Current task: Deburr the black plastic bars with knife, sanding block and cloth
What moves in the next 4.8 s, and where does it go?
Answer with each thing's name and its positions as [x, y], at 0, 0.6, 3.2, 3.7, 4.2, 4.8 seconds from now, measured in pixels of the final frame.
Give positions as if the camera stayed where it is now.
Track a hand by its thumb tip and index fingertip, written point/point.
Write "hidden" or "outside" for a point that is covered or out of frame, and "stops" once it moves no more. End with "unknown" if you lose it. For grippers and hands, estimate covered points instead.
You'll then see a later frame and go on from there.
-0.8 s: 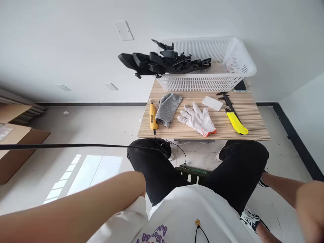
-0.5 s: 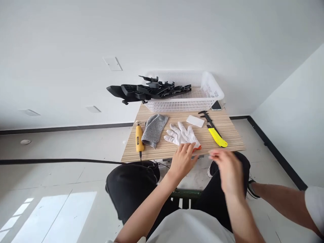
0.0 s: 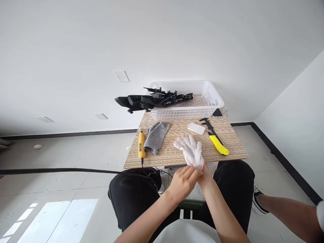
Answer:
yellow utility knife: [219, 144] [219, 144] [219, 144] [213, 140] [209, 141] [210, 140]
left hand: [198, 172]/[198, 174] [207, 190]/[207, 190] unknown
right hand: [187, 150]/[184, 161] [215, 137]/[194, 127] unknown

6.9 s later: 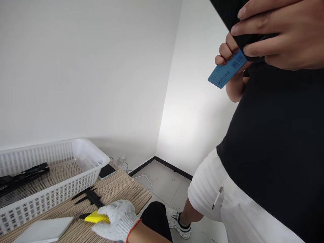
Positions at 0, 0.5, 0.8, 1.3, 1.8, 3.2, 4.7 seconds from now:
right hand: [156, 182]/[153, 187] [95, 223]/[104, 208] [94, 230]/[98, 213] [96, 225]/[98, 212] [96, 226]/[98, 212] [99, 222]/[100, 212] [100, 223]/[101, 212]

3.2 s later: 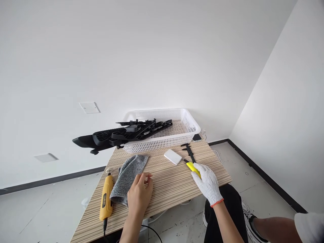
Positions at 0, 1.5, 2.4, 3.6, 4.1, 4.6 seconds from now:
yellow utility knife: [193, 169] [194, 169] [193, 169] [194, 170] [197, 172] [199, 173]
black smartphone: hidden hidden hidden [241, 162] [216, 161] [187, 159]

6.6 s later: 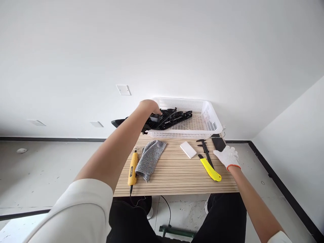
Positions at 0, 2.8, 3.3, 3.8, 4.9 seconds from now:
black smartphone: [219, 144] [221, 151] stops
long black plastic bar: [163, 113] [218, 173] [239, 187] [225, 196] [178, 177]
right hand: [215, 151]/[227, 149] [215, 206]/[212, 195] [230, 218]/[224, 199] [214, 218]/[210, 201] unknown

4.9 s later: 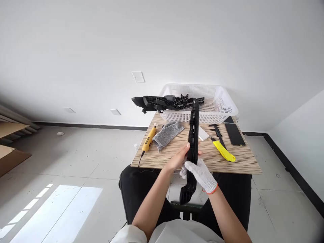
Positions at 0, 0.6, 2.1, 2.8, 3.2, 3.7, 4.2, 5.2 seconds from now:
black caliper: [219, 134] [219, 134] [218, 130] [202, 100] [203, 102] [201, 107] [203, 107] [201, 117]
long black plastic bar: [192, 151] [186, 148] [186, 149] [186, 151] stops
left hand: [190, 143]/[199, 145] [184, 142]/[188, 147] [188, 146]/[189, 150] stops

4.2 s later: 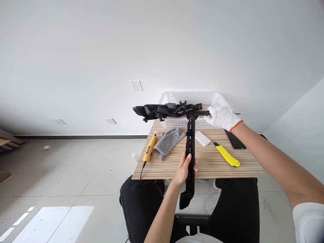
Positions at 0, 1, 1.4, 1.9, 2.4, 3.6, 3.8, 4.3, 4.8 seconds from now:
black caliper: [204, 113] [202, 123] [202, 123] [201, 124] [209, 125] [201, 133] [201, 132] [189, 131] [195, 131]
long black plastic bar: [190, 160] [190, 160] [189, 159] [189, 158] [189, 154] [189, 154] [188, 154] [190, 152] [200, 135]
left hand: [191, 154]/[193, 156] [191, 154]/[193, 155] [191, 154]/[192, 154] [187, 156]/[192, 153] [186, 153]/[192, 155] [187, 152]/[190, 156] [188, 157]/[189, 154] [194, 161]/[192, 151] [196, 159]/[200, 155]
right hand: [205, 116]/[211, 113] [205, 125]/[211, 122] [207, 125]/[208, 119] [206, 125]/[211, 122] [208, 128]/[220, 126] [206, 136]/[215, 135] [204, 136]/[216, 135] [188, 142]/[193, 147] unknown

